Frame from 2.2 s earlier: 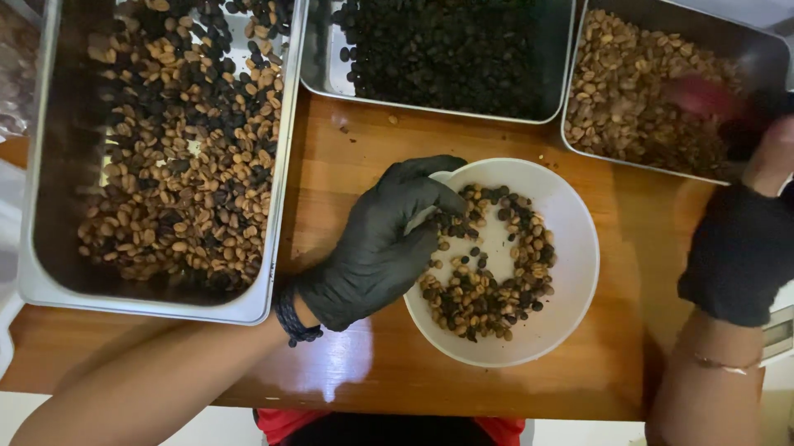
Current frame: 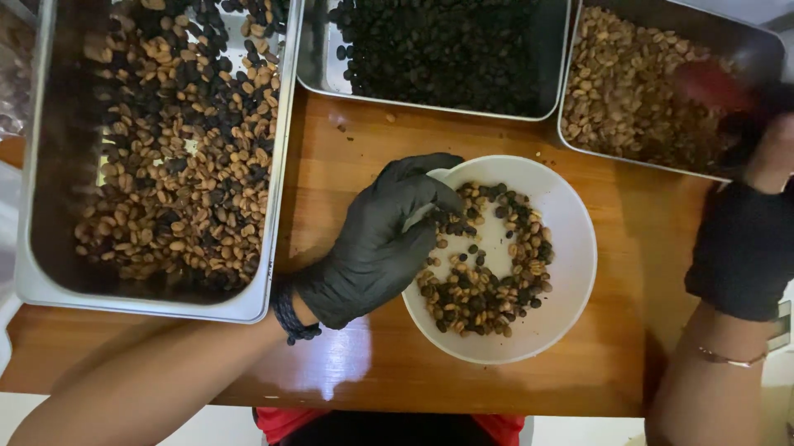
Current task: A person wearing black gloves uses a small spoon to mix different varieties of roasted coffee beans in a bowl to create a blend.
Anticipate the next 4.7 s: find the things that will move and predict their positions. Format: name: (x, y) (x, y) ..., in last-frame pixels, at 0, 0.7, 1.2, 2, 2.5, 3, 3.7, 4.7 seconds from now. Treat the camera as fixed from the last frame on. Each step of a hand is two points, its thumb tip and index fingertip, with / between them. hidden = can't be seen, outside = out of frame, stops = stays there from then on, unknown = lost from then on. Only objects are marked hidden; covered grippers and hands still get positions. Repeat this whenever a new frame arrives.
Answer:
small red spoon: (712, 85) (504, 260) (501, 290) (497, 271) (476, 290) (478, 288) (481, 286) (483, 298)
right hand: (750, 159)/(793, 106) (529, 240)/(526, 250) (524, 251)/(515, 269) (531, 238)/(522, 248) (497, 268)/(498, 281) (511, 262)/(514, 282) (506, 260)/(513, 276) (502, 267)/(506, 284)

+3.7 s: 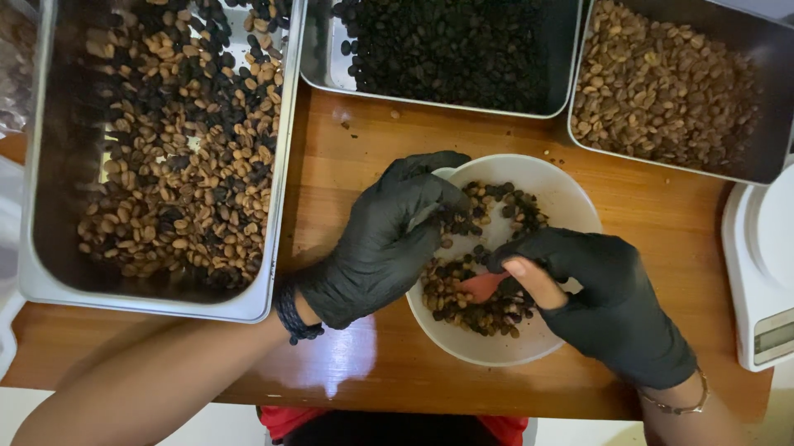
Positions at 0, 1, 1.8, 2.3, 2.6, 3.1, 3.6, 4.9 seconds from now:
small red spoon: (484, 286) (486, 297) (487, 297) (488, 290) (486, 299) (480, 311) (485, 310) (496, 319)
right hand: (510, 260)/(517, 276) (506, 267)/(510, 284) (510, 259)/(519, 281) (515, 257)/(517, 277) (511, 264)/(508, 283) (501, 280)/(497, 284) (503, 274)/(500, 286) (511, 274)/(504, 296)

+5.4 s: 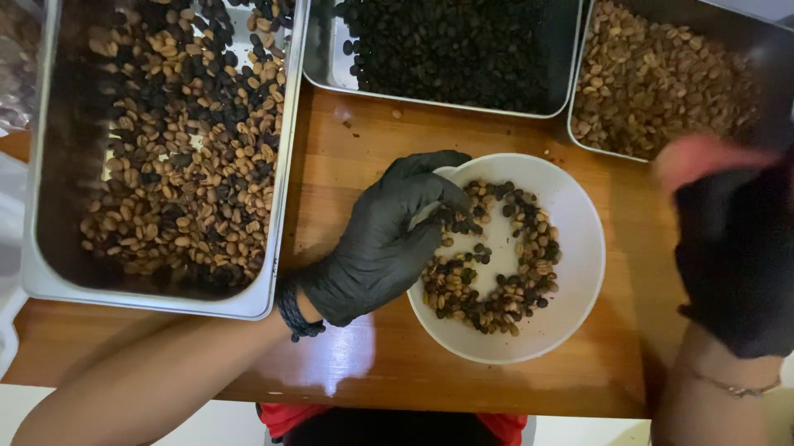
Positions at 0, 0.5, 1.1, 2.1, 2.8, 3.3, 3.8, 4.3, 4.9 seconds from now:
small red spoon: (697, 157) (521, 248) (487, 280) (501, 260) (499, 230) (497, 276) (475, 271) (472, 279) (680, 143)
right hand: (780, 151)/(668, 168) (603, 214)/(569, 230) (515, 253)/(542, 287) (536, 229)/(527, 238) (549, 219)/(535, 221) (522, 233)/(527, 260) (509, 240)/(507, 254) (515, 244)/(502, 248) outside/(718, 190)

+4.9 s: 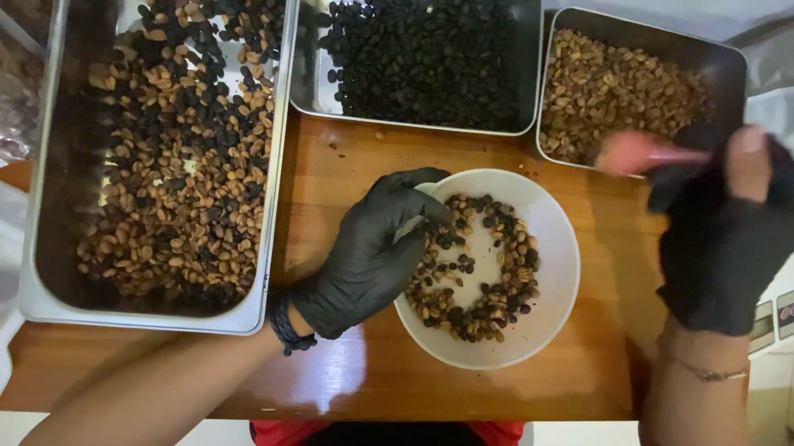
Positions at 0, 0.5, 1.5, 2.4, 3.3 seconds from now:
small red spoon: (638, 154) (483, 256) (469, 300) (518, 209) (483, 206)
left hand: (416, 235)/(445, 218) (411, 241)/(446, 215) (412, 237)/(447, 215) (414, 239)/(444, 219) (414, 239)/(446, 199)
right hand: (750, 129)/(674, 195) (542, 226)/(520, 233) (496, 262)/(500, 284) (603, 195)/(586, 200) (525, 229)/(518, 221)

